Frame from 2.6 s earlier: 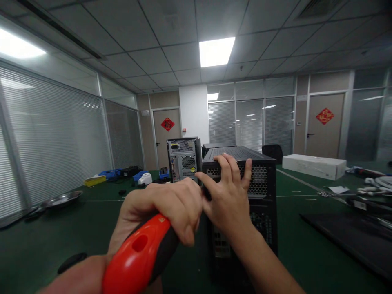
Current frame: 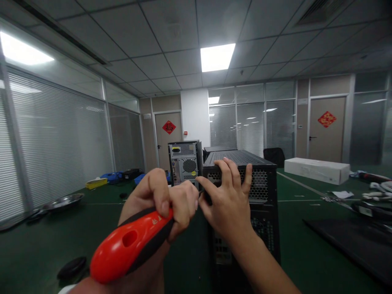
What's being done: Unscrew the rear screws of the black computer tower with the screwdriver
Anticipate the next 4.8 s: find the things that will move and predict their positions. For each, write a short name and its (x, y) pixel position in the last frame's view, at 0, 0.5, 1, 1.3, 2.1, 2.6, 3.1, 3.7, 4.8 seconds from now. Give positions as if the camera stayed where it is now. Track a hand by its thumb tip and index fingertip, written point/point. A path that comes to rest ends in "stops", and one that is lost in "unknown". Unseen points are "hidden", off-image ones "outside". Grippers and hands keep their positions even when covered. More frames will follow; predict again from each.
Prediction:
red and black screwdriver: (137, 240) (160, 254) (140, 242) (137, 257) (156, 252) (142, 241) (143, 253) (130, 221) (163, 236)
left hand: (150, 212)/(171, 219) (197, 215)/(194, 221) (138, 238)/(176, 237) (165, 220)/(173, 230) (177, 220)/(189, 232) (159, 219)/(181, 235) (159, 227)/(177, 232) unknown

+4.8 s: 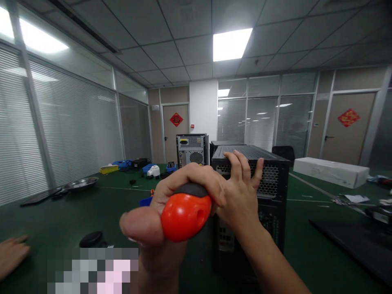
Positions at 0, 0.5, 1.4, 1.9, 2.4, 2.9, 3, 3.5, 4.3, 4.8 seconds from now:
red and black screwdriver: (187, 212) (181, 218) (163, 208) (164, 196) (178, 222) (171, 226) (172, 220) (174, 218) (183, 197) (173, 228)
right hand: (213, 182)/(209, 172) (213, 186)/(209, 172) (220, 189)/(213, 166) (223, 188)/(216, 184) (218, 192)/(216, 171) (211, 185)/(210, 164) stops

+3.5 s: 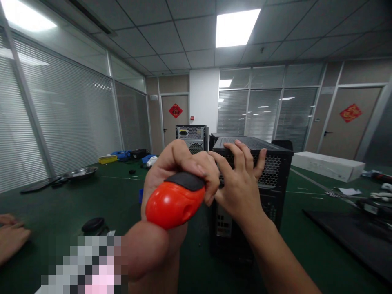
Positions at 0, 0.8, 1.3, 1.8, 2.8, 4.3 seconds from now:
red and black screwdriver: hidden (186, 179) (175, 212) (175, 233) (159, 198) (174, 182)

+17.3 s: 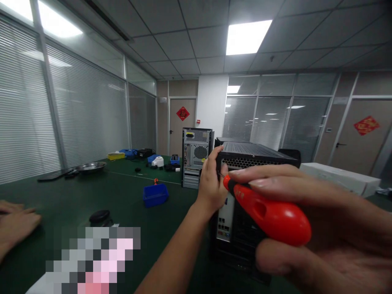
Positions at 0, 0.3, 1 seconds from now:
red and black screwdriver: hidden (300, 202) (296, 191)

